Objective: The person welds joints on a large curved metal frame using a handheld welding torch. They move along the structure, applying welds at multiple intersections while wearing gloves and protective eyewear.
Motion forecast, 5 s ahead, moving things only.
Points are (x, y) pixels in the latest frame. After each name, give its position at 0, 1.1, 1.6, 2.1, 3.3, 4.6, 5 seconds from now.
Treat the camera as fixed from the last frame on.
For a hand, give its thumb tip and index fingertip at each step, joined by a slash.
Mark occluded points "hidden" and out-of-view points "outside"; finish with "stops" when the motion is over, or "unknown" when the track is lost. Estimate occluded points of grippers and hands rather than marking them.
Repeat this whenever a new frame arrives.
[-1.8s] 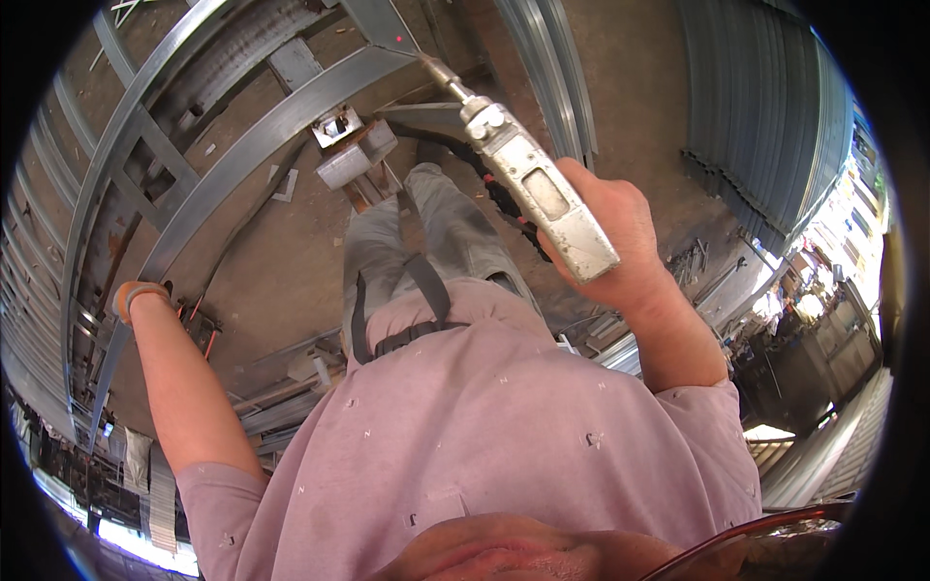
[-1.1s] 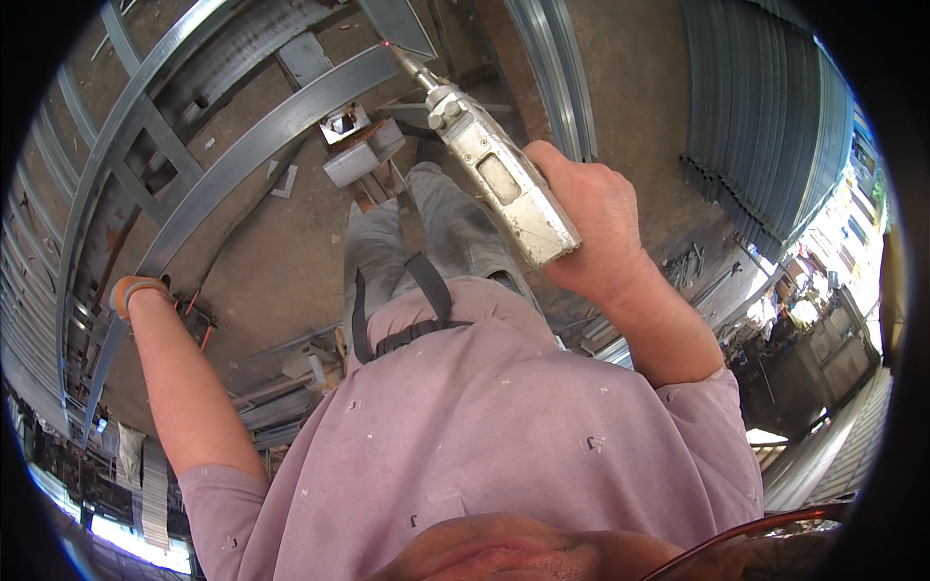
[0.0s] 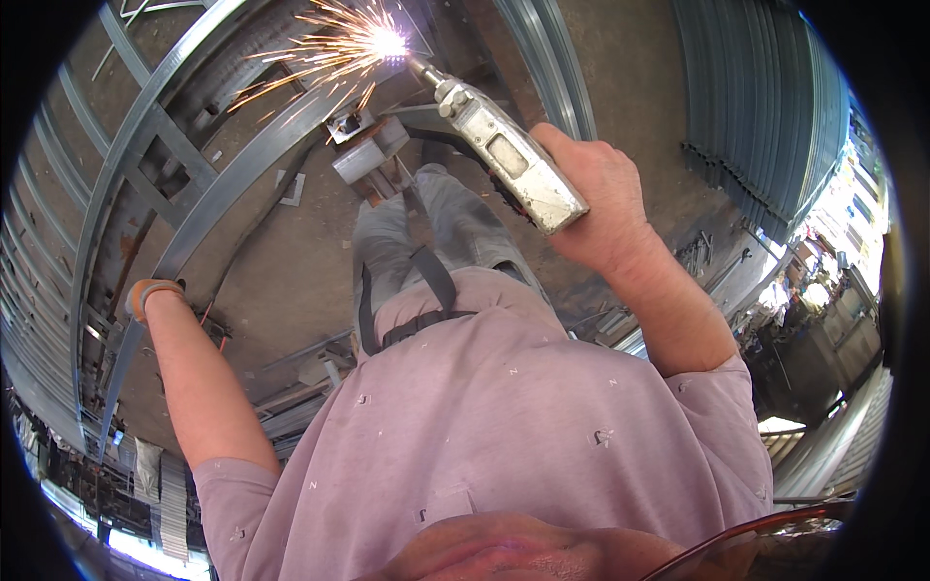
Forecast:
silver handheld welding torch: (504, 154) (504, 449) hidden hidden (181, 132) stops
black wrapped torch cable with red tape: (458, 145) (387, 447) (461, 370) (438, 234) (371, 230) (371, 222) (373, 217)
left hand: (170, 300)/(167, 301) (147, 258)/(172, 285) (343, 363)/(311, 349) (286, 305)/(272, 296) (286, 347)/(270, 327) (286, 338)/(264, 320) (286, 339)/(266, 316)
right hand: (527, 186)/(541, 162) (464, 479)/(462, 425) unknown

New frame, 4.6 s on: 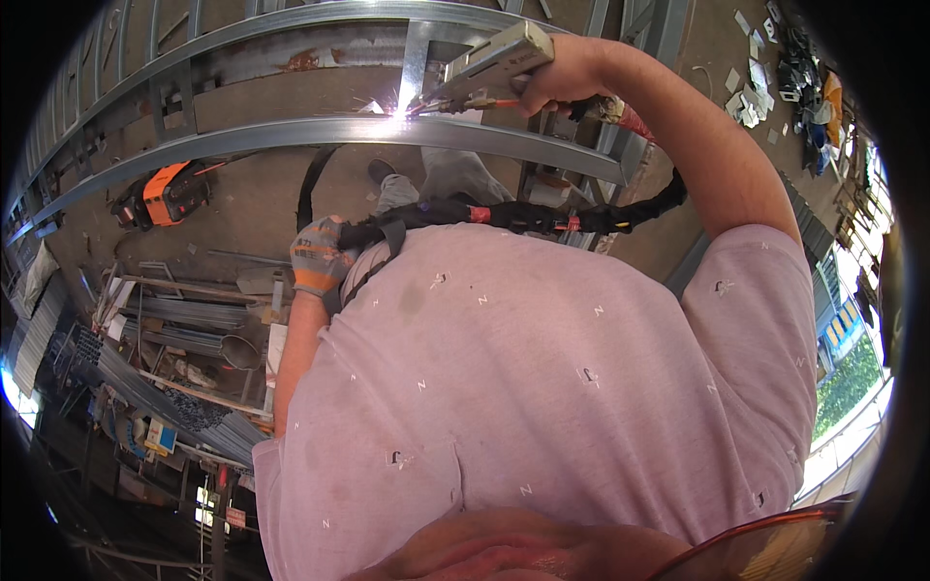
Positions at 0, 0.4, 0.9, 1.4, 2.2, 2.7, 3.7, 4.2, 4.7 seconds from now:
silver handheld welding torch: (494, 68) (498, 68) (504, 70) (560, 86) (559, 89) (562, 88) (580, 94) (435, 52) (212, 69)
black wrapped torch cable with red tape: (484, 215) (486, 212) (487, 211) (506, 220) (508, 221) (509, 219) (505, 224) (418, 214) (345, 213)
left hand: (345, 247)/(340, 220) (343, 247)/(342, 218) (342, 242)/(342, 213) (356, 227)/(360, 201) (360, 229)/(363, 200) (360, 232)/(365, 199) (352, 223)/(361, 193) (296, 232)/(290, 208) (256, 261)/(247, 239)
right hand: (524, 113)/(521, 102) (526, 116)/(527, 104) (533, 117)/(530, 105) (585, 136)/(581, 125) (586, 138)/(580, 123) (589, 140)/(584, 124) (605, 147)/(600, 134) (434, 100)/(441, 83) (204, 101)/(244, 80)

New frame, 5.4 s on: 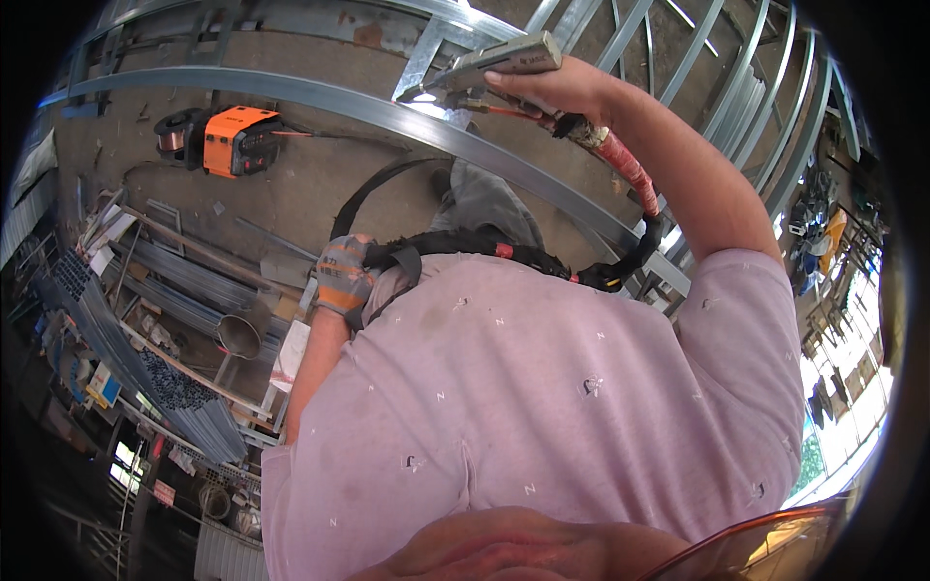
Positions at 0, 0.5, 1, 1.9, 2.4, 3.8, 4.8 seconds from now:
silver handheld welding torch: (497, 67) (494, 70) (496, 73) (501, 76) (539, 85) (547, 107) (560, 116)
black wrapped torch cable with red tape: (503, 248) (502, 246) (501, 246) (502, 243) (506, 242) (514, 241) (518, 237)
left hand: (365, 269)/(369, 239) (361, 262)/(367, 233) (360, 261)/(367, 232) (358, 257)/(364, 227) (363, 253)/(369, 224) (368, 250)/(376, 218) (369, 237)/(378, 207)
right hand: (483, 80)/(508, 102) (478, 89)/(487, 101) (486, 106)/(497, 112) (498, 115)/(504, 116) (534, 121)/(536, 123) (548, 148)/(551, 139) (561, 156)/(565, 147)

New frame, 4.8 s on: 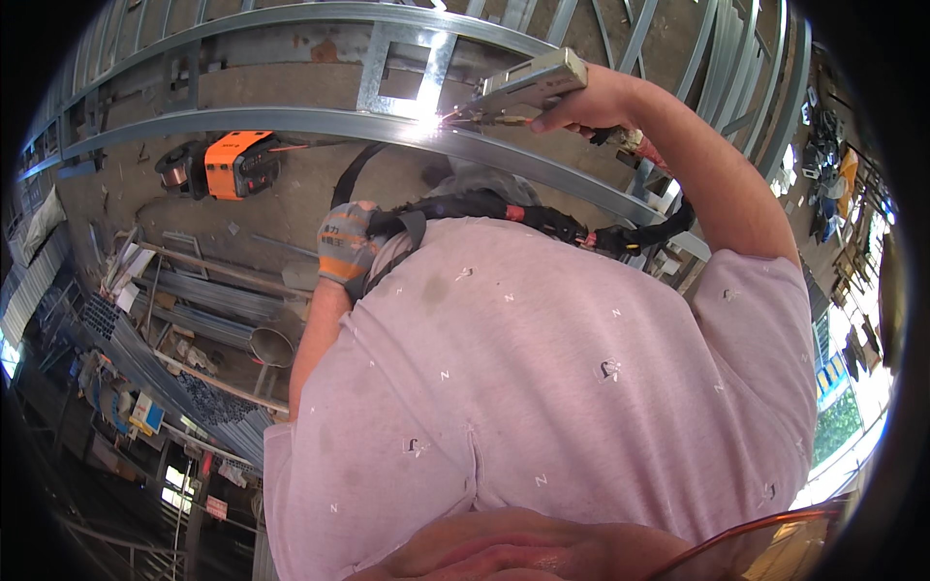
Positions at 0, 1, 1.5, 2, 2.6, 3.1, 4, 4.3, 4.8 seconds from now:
silver handheld welding torch: (527, 87) (292, 18) (224, 32) (214, 47) (206, 51) (206, 53) (212, 51) (215, 51) (240, 33)
black wrapped torch cable with red tape: (514, 214) (357, 204) (323, 188) (309, 184) (307, 180) stops
left hand: (369, 235)/(373, 206) (262, 256)/(248, 235) (244, 245)/(232, 227) (229, 242)/(220, 223) (223, 239)/(216, 218) (228, 237)/(218, 218) (226, 233)/(216, 213) stops
right hand: (535, 127)/(540, 117) (296, 57)/(322, 53) (223, 55)/(244, 48) (211, 67)/(230, 66) (201, 75)/(221, 72) (201, 78)/(221, 74) (216, 79)/(230, 72) (218, 79)/(232, 72) (241, 64)/(256, 57)

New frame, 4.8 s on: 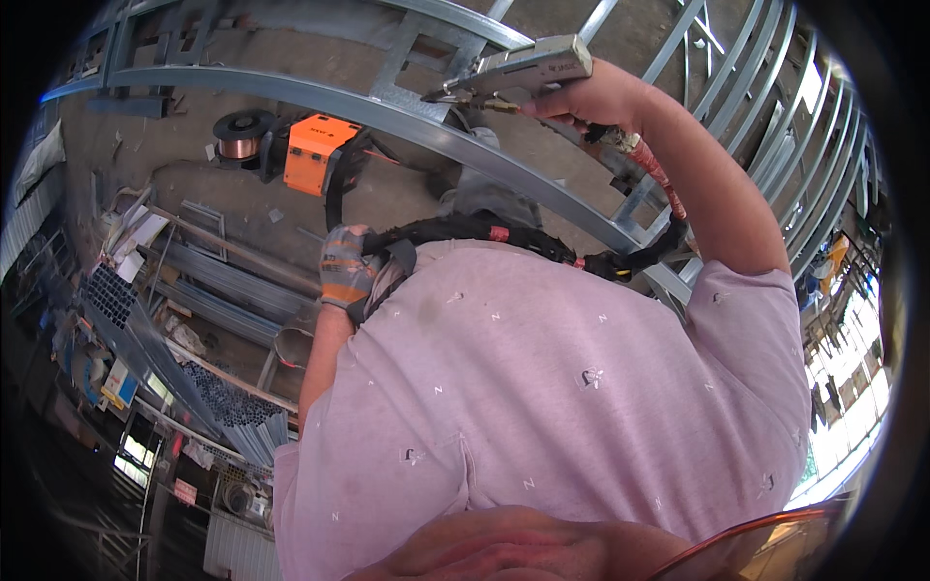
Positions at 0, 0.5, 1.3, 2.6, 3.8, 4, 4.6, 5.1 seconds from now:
silver handheld welding torch: (527, 70) (530, 89) (533, 92) (560, 91) outside outside outside (228, 5)
black wrapped torch cable with red tape: (498, 234) (506, 233) (508, 231) (509, 223) (386, 184) (384, 193) (381, 181) (385, 170)
left hand: (374, 251)/(368, 229) (380, 249)/(374, 224) (378, 245)/(375, 219) (373, 240)/(369, 214) (284, 250)/(269, 242) (283, 261)/(273, 254) (276, 243)/(260, 233) (280, 206)/(269, 195)
right hand: (526, 113)/(530, 109) (534, 133)/(541, 127) (535, 137)/(534, 123) (566, 138)/(567, 129) (221, 1)/outside (214, 15)/(238, 10) outside (251, 13)/outside

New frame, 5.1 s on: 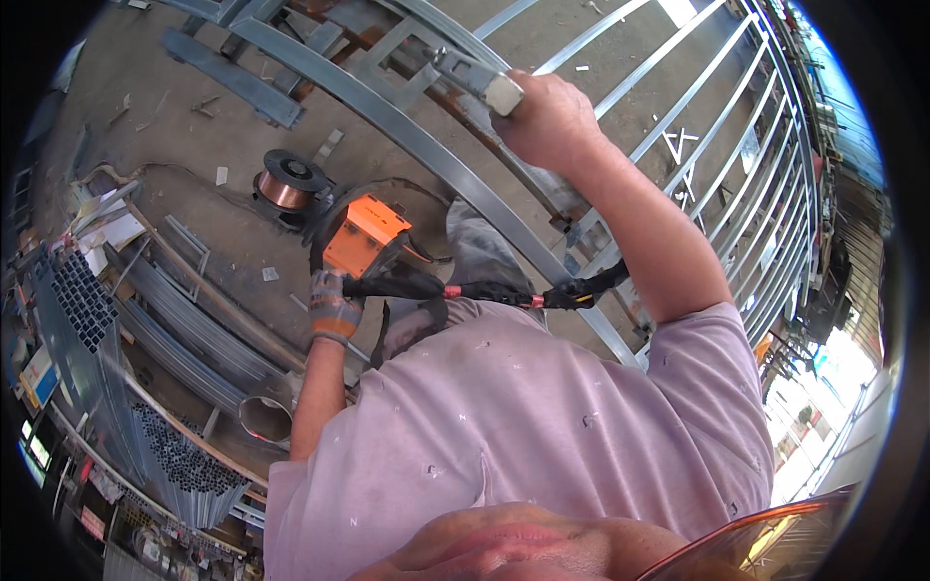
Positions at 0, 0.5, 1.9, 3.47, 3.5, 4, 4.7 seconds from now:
silver handheld welding torch: (480, 81) (620, 242) (591, 255) (598, 260) (601, 263) (605, 275) (605, 274)
black wrapped torch cable with red tape: (480, 292) (493, 318) (517, 351) (518, 346) (519, 346) (530, 350) (538, 350)
left hand: (353, 291)/(346, 275) (390, 280)/(391, 264) (440, 313)/(449, 301) (438, 309)/(451, 296) (439, 309)/(452, 296) (454, 307)/(468, 294) (464, 309)/(477, 296)
right hand: (509, 119)/(514, 101) (613, 277)/(626, 263) (603, 289)/(613, 278) (607, 293)/(614, 283) (609, 296)/(616, 286) (613, 307)/(620, 299) (615, 302)/(621, 296)

